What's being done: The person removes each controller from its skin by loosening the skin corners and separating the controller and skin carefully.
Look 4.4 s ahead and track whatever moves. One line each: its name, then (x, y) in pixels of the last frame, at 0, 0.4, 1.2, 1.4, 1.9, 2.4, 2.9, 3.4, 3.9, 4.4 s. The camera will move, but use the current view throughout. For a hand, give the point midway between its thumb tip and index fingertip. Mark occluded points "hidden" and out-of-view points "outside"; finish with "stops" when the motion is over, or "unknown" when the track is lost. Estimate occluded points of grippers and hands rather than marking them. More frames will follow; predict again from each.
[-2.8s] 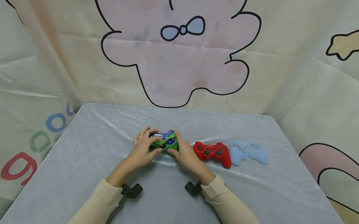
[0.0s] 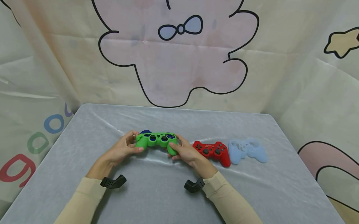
left hand: (143, 145) (144, 140) (143, 140) (142, 140) (141, 134) (139, 134) (140, 131) (144, 134) stops

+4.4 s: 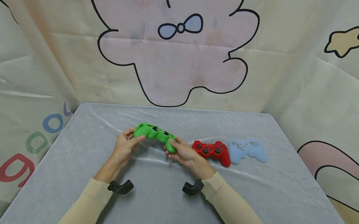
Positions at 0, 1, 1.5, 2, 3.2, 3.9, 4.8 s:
green silicone controller skin: (156, 134) (155, 134) (155, 135) (155, 135) (157, 139) (155, 142) (155, 145)
dark blue game controller: (158, 131) (157, 129) (157, 131) (157, 131) (157, 135) (155, 136) (155, 139)

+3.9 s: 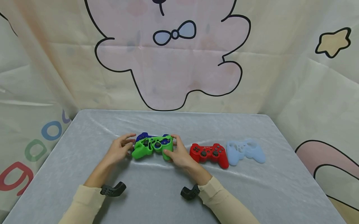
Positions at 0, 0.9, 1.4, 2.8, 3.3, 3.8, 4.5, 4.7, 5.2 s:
left hand: (135, 139) (140, 140) (139, 140) (143, 136) (137, 139) stops
right hand: (168, 143) (169, 149) (170, 151) (169, 150) (166, 145) (165, 151) (164, 146) stops

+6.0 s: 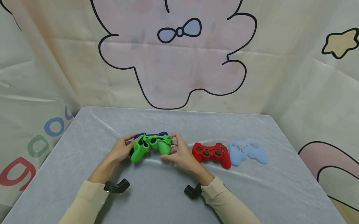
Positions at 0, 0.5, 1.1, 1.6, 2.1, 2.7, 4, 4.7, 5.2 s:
green silicone controller skin: (151, 143) (152, 144) (153, 142) (152, 141) (152, 142) (151, 142) (152, 150) (152, 152) (150, 154)

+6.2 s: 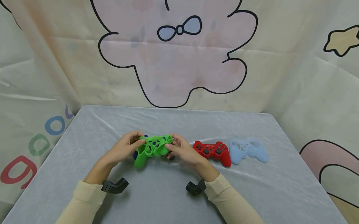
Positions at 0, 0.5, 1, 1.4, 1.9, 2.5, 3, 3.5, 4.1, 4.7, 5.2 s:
green silicone controller skin: (153, 147) (156, 140) (155, 141) (155, 139) (156, 142) (153, 136) (152, 137) (153, 135) (154, 133) (157, 135) (160, 136)
left hand: (147, 142) (153, 140) (149, 138) (147, 136) (148, 138) (141, 132) (139, 130) (142, 130) (143, 130) (144, 129) (145, 127)
right hand: (166, 144) (172, 137) (170, 146) (171, 136) (172, 140) (168, 136) (169, 141) (172, 134) (176, 133) (178, 129) (180, 130)

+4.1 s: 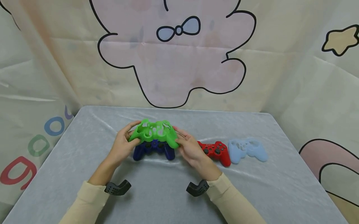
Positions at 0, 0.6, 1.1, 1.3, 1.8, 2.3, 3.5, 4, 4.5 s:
green silicone controller skin: (154, 133) (156, 135) (159, 136) (155, 133) (153, 133) (146, 135) (112, 140) (103, 142) (100, 145)
left hand: (142, 130) (143, 129) (144, 127) (141, 125) (139, 128) (131, 133) (94, 139) (86, 140) (84, 142)
right hand: (175, 133) (178, 129) (180, 130) (177, 131) (176, 132) (168, 134) (135, 141) (126, 145) (121, 148)

